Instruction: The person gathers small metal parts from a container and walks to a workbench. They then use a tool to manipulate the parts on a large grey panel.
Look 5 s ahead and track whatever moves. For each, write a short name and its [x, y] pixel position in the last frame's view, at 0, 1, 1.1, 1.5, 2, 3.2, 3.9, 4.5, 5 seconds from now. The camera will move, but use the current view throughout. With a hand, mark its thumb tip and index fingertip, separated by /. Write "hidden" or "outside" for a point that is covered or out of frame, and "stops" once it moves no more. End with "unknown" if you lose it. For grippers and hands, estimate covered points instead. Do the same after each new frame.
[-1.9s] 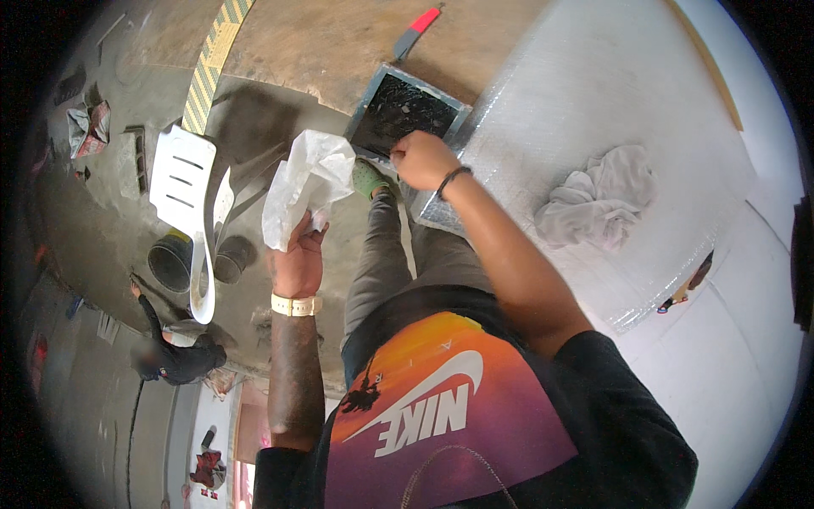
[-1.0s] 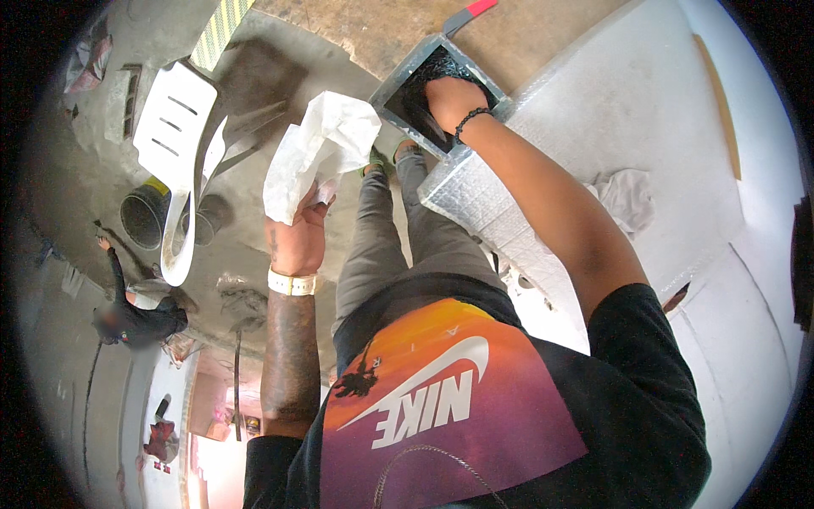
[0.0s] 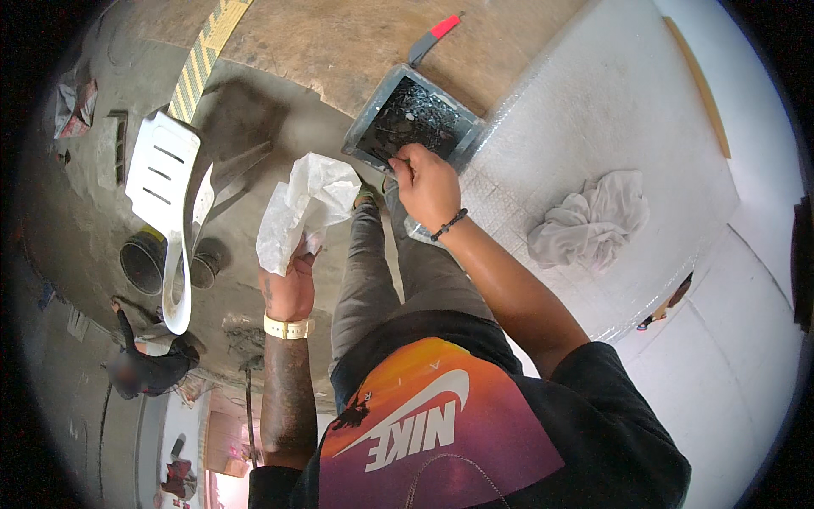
translucent white plastic bag: [305, 207] [296, 172] [296, 172] [293, 171] [288, 172] [284, 235] [274, 238] [269, 213] [349, 129]
grinding disc with orange label: hidden hidden hidden hidden hidden [330, 225] [321, 234] [327, 218] [395, 132]
left hand: [295, 238]/[286, 217] [289, 209]/[292, 197] [289, 210]/[293, 199] [284, 207]/[289, 207] [279, 195]/[273, 178] [317, 228]/[304, 208] [307, 236]/[294, 214] [312, 221]/[299, 194] [383, 141]/[371, 124]
right hand: [398, 162]/[403, 161] [411, 130]/[413, 127] [416, 128]/[416, 126] [421, 130]/[420, 129] [413, 157]/[418, 158] [381, 135]/[398, 115] [395, 121]/[403, 115] [409, 202]/[402, 190] [473, 237]/[463, 234]

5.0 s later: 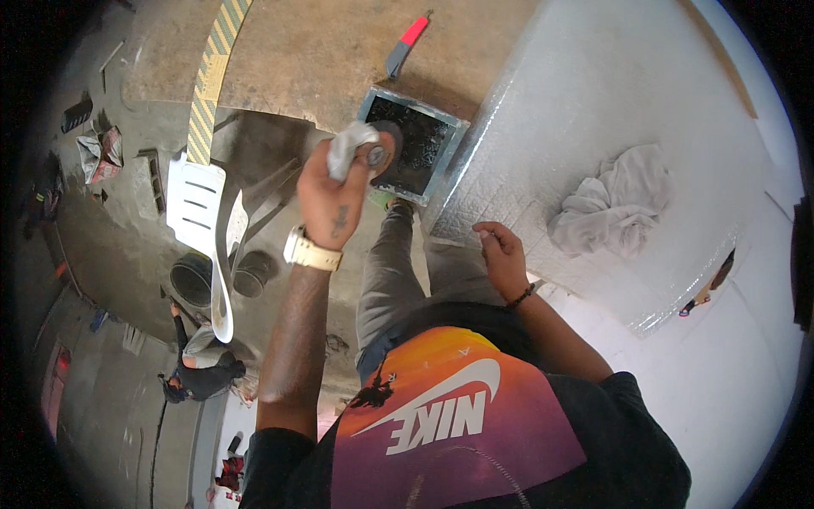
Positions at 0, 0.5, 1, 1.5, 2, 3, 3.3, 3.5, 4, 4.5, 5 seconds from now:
translucent white plastic bag: [347, 148] [390, 133] [427, 123] hidden hidden hidden hidden hidden hidden hidden hidden
left hand: [366, 161]/[354, 147] [435, 160]/[409, 120] [374, 281]/[363, 262] [335, 411]/[341, 399] [334, 372]/[342, 359] [331, 453]/[318, 444] [363, 472]/[346, 469] [375, 475]/[359, 471] [387, 481]/[377, 479] [373, 478]/[366, 477] [333, 475]/[331, 477]
right hand: [483, 235]/[475, 232] [498, 215]/[491, 215] [453, 225]/[452, 230] [336, 248]/[335, 249] [267, 314]/[270, 312] [327, 464]/[330, 460] [365, 485]/[366, 483] [375, 487]/[376, 486] [383, 490]/[383, 490] [366, 489]/[368, 492] [332, 485]/[332, 489]

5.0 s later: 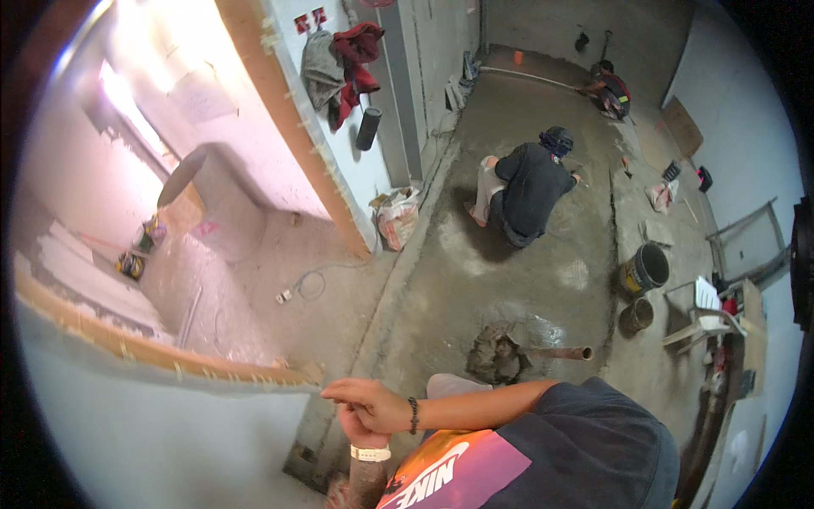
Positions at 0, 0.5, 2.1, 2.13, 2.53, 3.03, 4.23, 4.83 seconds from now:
handful of silver rivets: hidden hidden [248, 222] [250, 217] [228, 221] [208, 226] [128, 323] [122, 372]
left hand: [343, 395]/[350, 391] [289, 299]/[298, 290] [250, 209]/[257, 205] [249, 207]/[256, 202] [231, 211]/[235, 209] [209, 217]/[212, 214] [125, 324]/[125, 320] [120, 377]/[120, 376]
right hand: [354, 406]/[326, 396] [293, 309]/[274, 301] [332, 263]/[334, 264] [341, 270]/[343, 272] [363, 298]/[367, 300] [330, 278]/[334, 282] [187, 283]/[188, 285] [151, 337]/[153, 337]

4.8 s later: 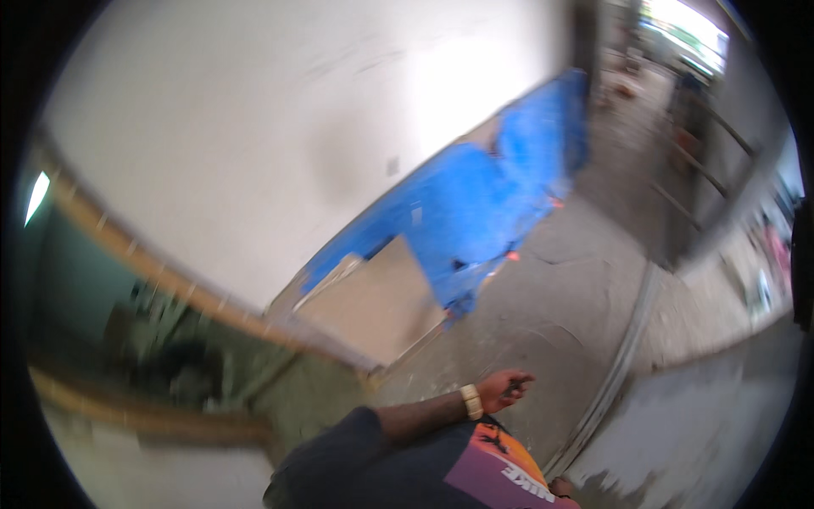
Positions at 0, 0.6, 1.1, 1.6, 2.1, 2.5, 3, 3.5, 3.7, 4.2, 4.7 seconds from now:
handful of silver rivets: [514, 388] [590, 229] hidden hidden hidden hidden hidden hidden hidden hidden [660, 52]
left hand: [524, 375]/[531, 381] [593, 218]/[598, 219] [628, 146]/[631, 147] [630, 105]/[633, 106] [645, 79]/[648, 81] [642, 73]/[643, 74] [634, 61]/[636, 62] [642, 54]/[644, 55] [644, 52]/[646, 53] [654, 57]/[656, 58] [662, 52]/[663, 53]
right hand: [551, 475]/[552, 476] [635, 323]/[634, 323] [625, 165]/[620, 168] [645, 159]/[643, 160] [657, 137]/[655, 140] [652, 128]/[653, 134] [655, 86]/[654, 89] [656, 76]/[654, 78] [659, 77]/[658, 78] [662, 85]/[661, 86] [672, 76]/[672, 77]

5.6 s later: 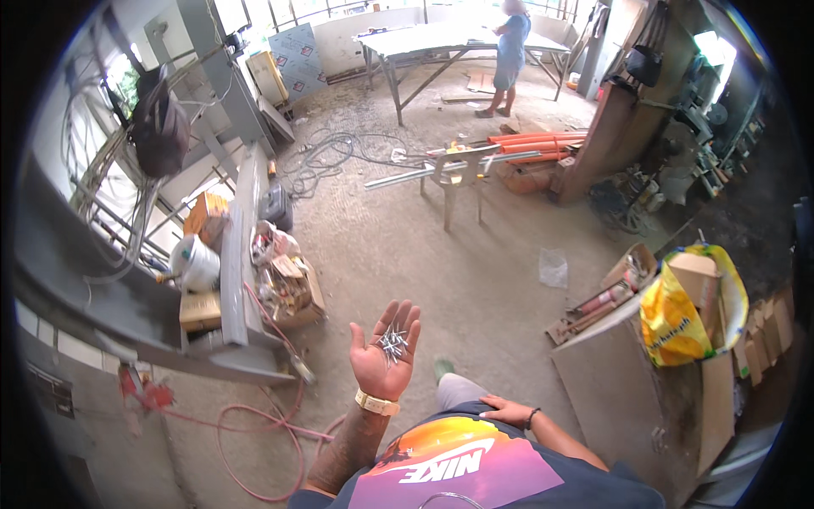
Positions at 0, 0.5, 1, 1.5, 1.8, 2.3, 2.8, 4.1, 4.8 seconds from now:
handful of silver rivets: [393, 344] [304, 175] [310, 105] [327, 76] [334, 66] [372, 43] [394, 54] [390, 44] [390, 44]
left hand: [351, 322]/[396, 303] [275, 166]/[304, 151] [297, 92]/[313, 92] [320, 70]/[323, 67] [330, 52]/[332, 48] [336, 42]/[340, 41] [342, 39]/[346, 39] [359, 39]/[362, 38] [359, 34]/[364, 35]
right hand: [480, 416]/[480, 402] [343, 160]/[333, 170] [326, 97]/[315, 95] [324, 79]/[320, 78] [337, 61]/[333, 60] [376, 39]/[372, 37] [396, 52]/[396, 52] [389, 42]/[391, 48] [382, 38]/[383, 43]

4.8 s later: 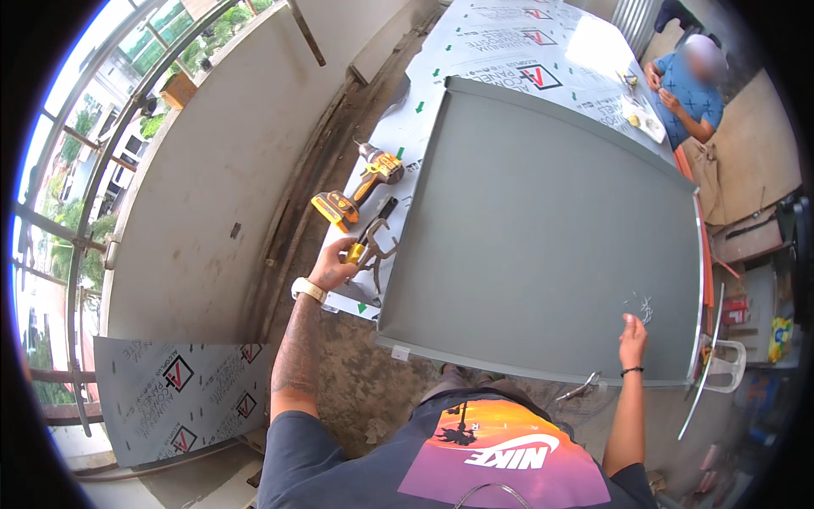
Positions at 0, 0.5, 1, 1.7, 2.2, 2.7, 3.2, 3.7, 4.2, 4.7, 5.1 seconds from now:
hand riveter with yellow grips: [368, 235] [454, 224] [566, 344] [572, 369] [579, 381] [617, 395] [633, 415] [622, 453] [574, 481] [557, 437] [572, 421]
single silver rivet: hidden hidden hidden [624, 350] [634, 350] [643, 350] [674, 372] [672, 436] [617, 461] [585, 410] [600, 399]
left hand: [355, 268]/[357, 243] [411, 261]/[421, 219] [515, 340]/[543, 326] [516, 370]/[544, 353] [518, 378]/[549, 364] [565, 393]/[596, 379] [589, 425]/[620, 402] [588, 434]/[618, 433] [540, 469]/[566, 462] [526, 428]/[548, 422] [575, 400]/[583, 395]
right hand: [632, 317]/[625, 320] [616, 293]/[604, 284] [640, 311]/[631, 316] [629, 351]/[627, 344] [614, 367]/[613, 358] [665, 387]/[676, 366] [632, 418]/[636, 399] [605, 486]/[608, 462] [572, 490]/[579, 467] [554, 427]/[552, 419] [578, 412]/[571, 402]

